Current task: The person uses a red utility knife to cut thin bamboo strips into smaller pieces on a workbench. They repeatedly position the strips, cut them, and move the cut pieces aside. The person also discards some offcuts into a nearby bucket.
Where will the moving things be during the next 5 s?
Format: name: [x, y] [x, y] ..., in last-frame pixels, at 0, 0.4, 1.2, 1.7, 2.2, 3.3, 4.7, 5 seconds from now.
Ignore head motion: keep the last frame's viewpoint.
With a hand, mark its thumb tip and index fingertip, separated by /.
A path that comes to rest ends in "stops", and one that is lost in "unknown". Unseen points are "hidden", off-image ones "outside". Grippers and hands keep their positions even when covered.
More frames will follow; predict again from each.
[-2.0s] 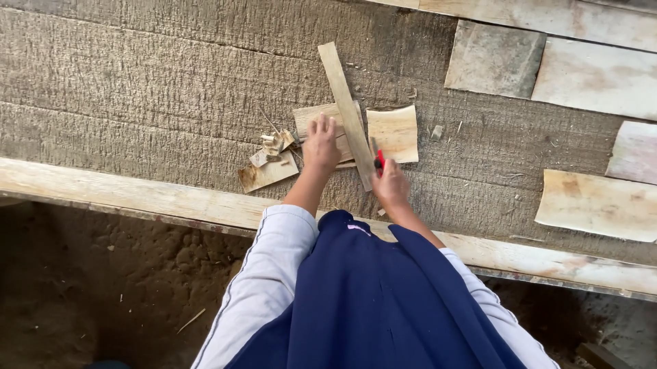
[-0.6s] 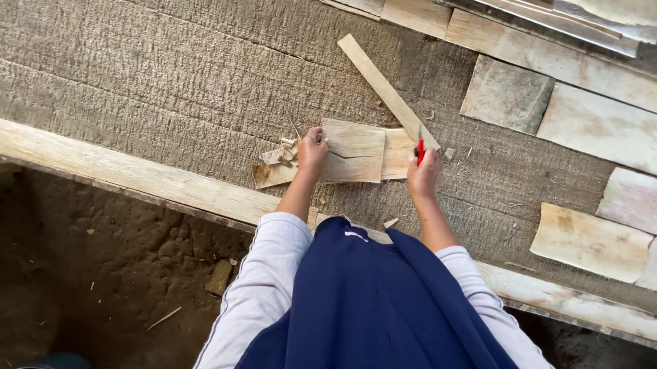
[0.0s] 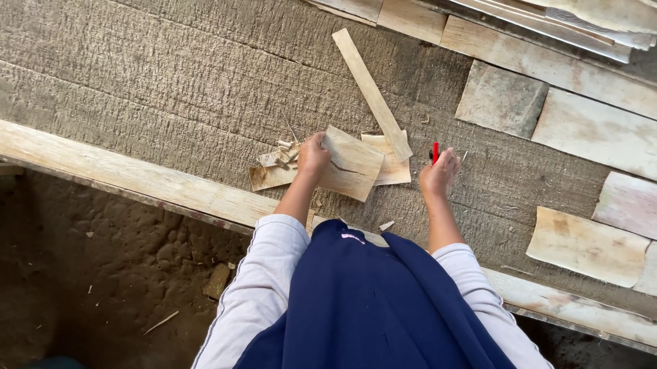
red utility knife: [435, 154] [441, 155] [418, 146] [416, 164] [380, 177] [392, 175] stops
cracked square veneer offcut: [349, 164] [350, 165] [349, 164] [338, 162] [314, 175] [327, 158] [332, 192] [333, 192]
curled pale veneer offcut: [390, 161] [390, 161] [390, 161] [387, 169] [335, 182] [344, 170] [343, 164] [345, 165]
bunch of small veneer scraps: [281, 155] [281, 155] [281, 155] [294, 145] [292, 142] [305, 125] [338, 164] [339, 164]
left hand: [325, 153]/[329, 137] [339, 156]/[343, 145] [337, 159]/[339, 148] [291, 162]/[286, 158] [296, 164]/[284, 154] [303, 144]/[301, 141] [287, 165]/[284, 158] [283, 167]/[284, 161]
right hand: [429, 168]/[448, 149] [441, 169]/[443, 162] [408, 159]/[416, 151] [401, 167]/[411, 158] [361, 179]/[374, 174] [377, 169]/[393, 165] [369, 166]/[381, 165] [370, 168]/[383, 165]

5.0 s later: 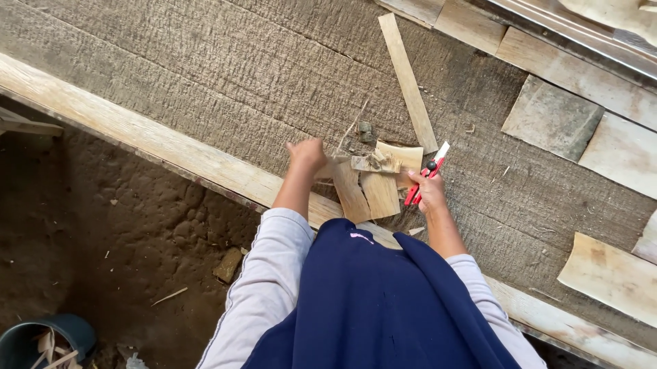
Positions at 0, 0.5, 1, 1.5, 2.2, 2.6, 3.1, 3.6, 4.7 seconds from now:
red utility knife: [427, 176] [429, 173] [425, 173] [428, 173] [428, 173] [425, 171] [437, 177] [448, 201] [576, 288]
cracked square veneer offcut: [365, 191] [362, 187] [372, 184] [361, 186] [363, 190] [359, 191] [367, 186] [378, 193] [500, 264]
curled pale veneer offcut: [400, 162] [399, 161] [401, 159] [402, 161] [400, 160] [401, 158] [415, 158] [436, 180] [583, 274]
brown-tipped rectangular veneer offcut: [320, 172] [378, 198] [383, 195] [387, 193] [384, 194] [384, 194] [392, 195] [407, 212] [593, 336]
bunch of small veneer scraps: [376, 163] [379, 161] [383, 161] [384, 167] [385, 170] [375, 164] [387, 159] [405, 170] [554, 258]
left hand: [322, 159]/[323, 153] [362, 161]/[368, 153] [368, 138]/[359, 127] [384, 147]/[390, 146] [376, 160]/[372, 153] [335, 167]/[329, 161] [348, 161]/[347, 157] [374, 163]/[375, 158] [533, 246]/[538, 221]
right hand: [408, 171]/[422, 170] [414, 171]/[422, 170] [412, 170]/[422, 171] [409, 171]/[421, 166] [422, 166]/[423, 166] [400, 168]/[417, 160] [416, 172]/[431, 165] [429, 189]/[445, 189] [557, 271]/[573, 275]

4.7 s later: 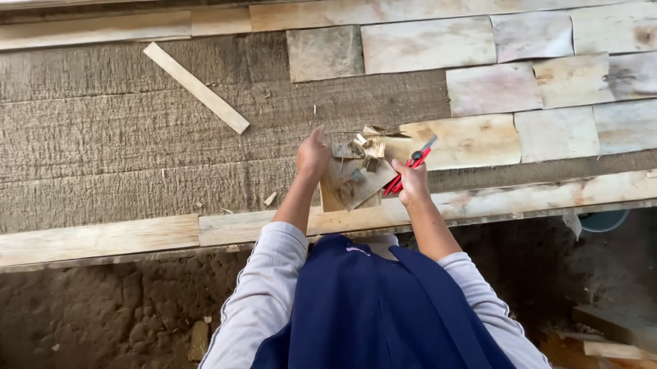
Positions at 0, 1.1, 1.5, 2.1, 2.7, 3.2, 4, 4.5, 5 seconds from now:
red utility knife: [412, 166] [606, 169] [654, 154] outside outside outside [505, 121] [386, 138] [329, 128]
cracked square veneer offcut: [344, 182] [534, 169] [579, 150] outside hidden hidden hidden hidden hidden
curled pale veneer offcut: [392, 149] [598, 146] [644, 130] outside hidden hidden hidden hidden hidden
brown-tipped rectangular veneer offcut: [368, 184] [560, 176] [601, 158] outside hidden hidden hidden hidden hidden
bunch of small veneer scraps: [364, 150] [563, 140] [609, 122] outside hidden hidden hidden hidden hidden
left hand: [324, 148]/[322, 127] [534, 137]/[541, 122] [577, 116]/[585, 110] outside outside [636, 122]/[642, 113] [487, 132]/[490, 124] [380, 150]/[378, 137] [321, 136]/[320, 128]
right hand: [388, 161]/[405, 157] [586, 160]/[601, 160] [637, 145]/[650, 149] outside outside outside [491, 123]/[494, 115] [372, 136]/[373, 129] [314, 129]/[315, 122]

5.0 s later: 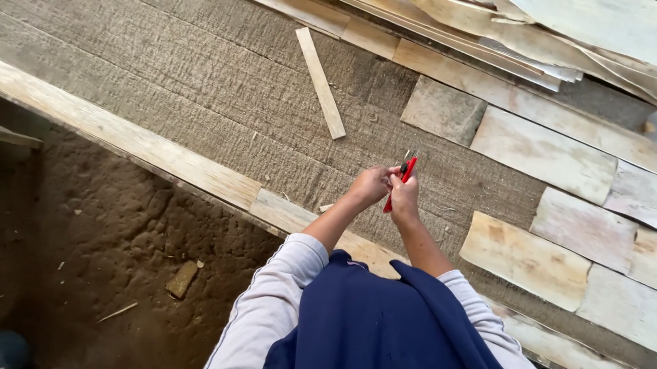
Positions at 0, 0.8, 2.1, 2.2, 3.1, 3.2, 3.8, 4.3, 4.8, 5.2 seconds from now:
red utility knife: [402, 181] [401, 84] [483, 5] [485, 4] outside outside [515, 31] [489, 45] [446, 49] [366, 102]
long veneer strip with dark marks: hidden outside outside outside outside outside outside outside outside [220, 29]
pair of long whitish veneer sheets: [585, 26] [585, 26] [493, 19] [493, 17] outside outside outside outside stops
left hand: [392, 184]/[395, 177] [382, 89]/[388, 87] [431, 2]/[429, 2] outside [424, 28]/[424, 30] [424, 38]/[418, 37] outside outside [337, 15]/[334, 27] [292, 80]/[278, 82]
right hand: [390, 175]/[393, 170] [387, 89]/[389, 86] [469, 5]/[478, 0] [473, 2]/outside outside outside [537, 11]/[518, 28] [488, 32]/[488, 41] [446, 32]/[445, 45] [359, 86]/[358, 96]

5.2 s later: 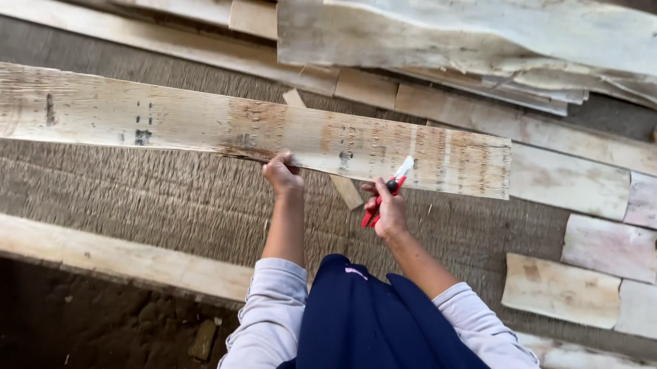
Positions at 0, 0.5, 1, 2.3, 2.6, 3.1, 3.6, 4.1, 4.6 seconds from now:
red utility knife: [388, 193] [355, 222] [349, 195] [319, 220] [315, 234] [311, 245] [312, 248] [331, 241] [333, 244]
narrow wooden straightedge: [342, 184] [342, 184] [319, 158] [312, 167] [314, 194] [312, 201] [315, 203] [327, 206] [327, 208]
long veneer strip with dark marks: [195, 121] [199, 191] [206, 204] [216, 203] stops
left hand: [288, 155]/[272, 157] [281, 212]/[270, 212] [273, 231]/[271, 235] [300, 220]/[300, 205] [305, 226]/[301, 196] [305, 225]/[314, 205] [309, 226]/[316, 205] [321, 228]/[327, 204] [323, 226]/[327, 202]
right hand: [377, 176]/[377, 184] [353, 235]/[353, 222] [350, 208]/[356, 201] [305, 223]/[326, 202] [303, 235]/[326, 216] [301, 249]/[321, 225] [302, 252]/[323, 227] [331, 250]/[335, 231] [336, 253]/[339, 233]

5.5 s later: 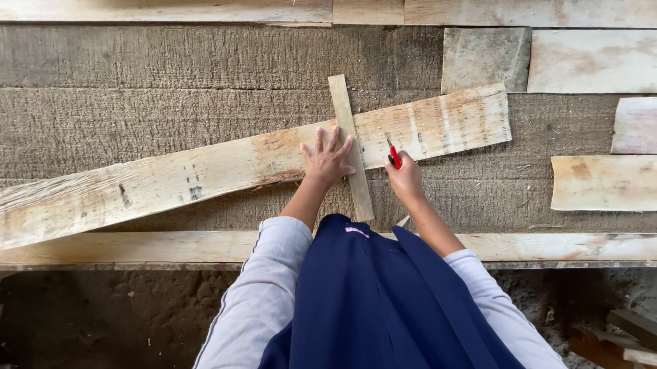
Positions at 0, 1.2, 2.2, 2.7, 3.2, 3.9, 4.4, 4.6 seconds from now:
red utility knife: [394, 157] [386, 153] [365, 145] [366, 158] [373, 190] [375, 165] [364, 143] [365, 148]
right hand: [384, 167]/[388, 168] [375, 149]/[378, 153] [349, 138]/[361, 135] [350, 151]/[362, 148] [359, 181]/[370, 175] [363, 160]/[373, 158] [346, 133]/[358, 130] [341, 131]/[356, 129]

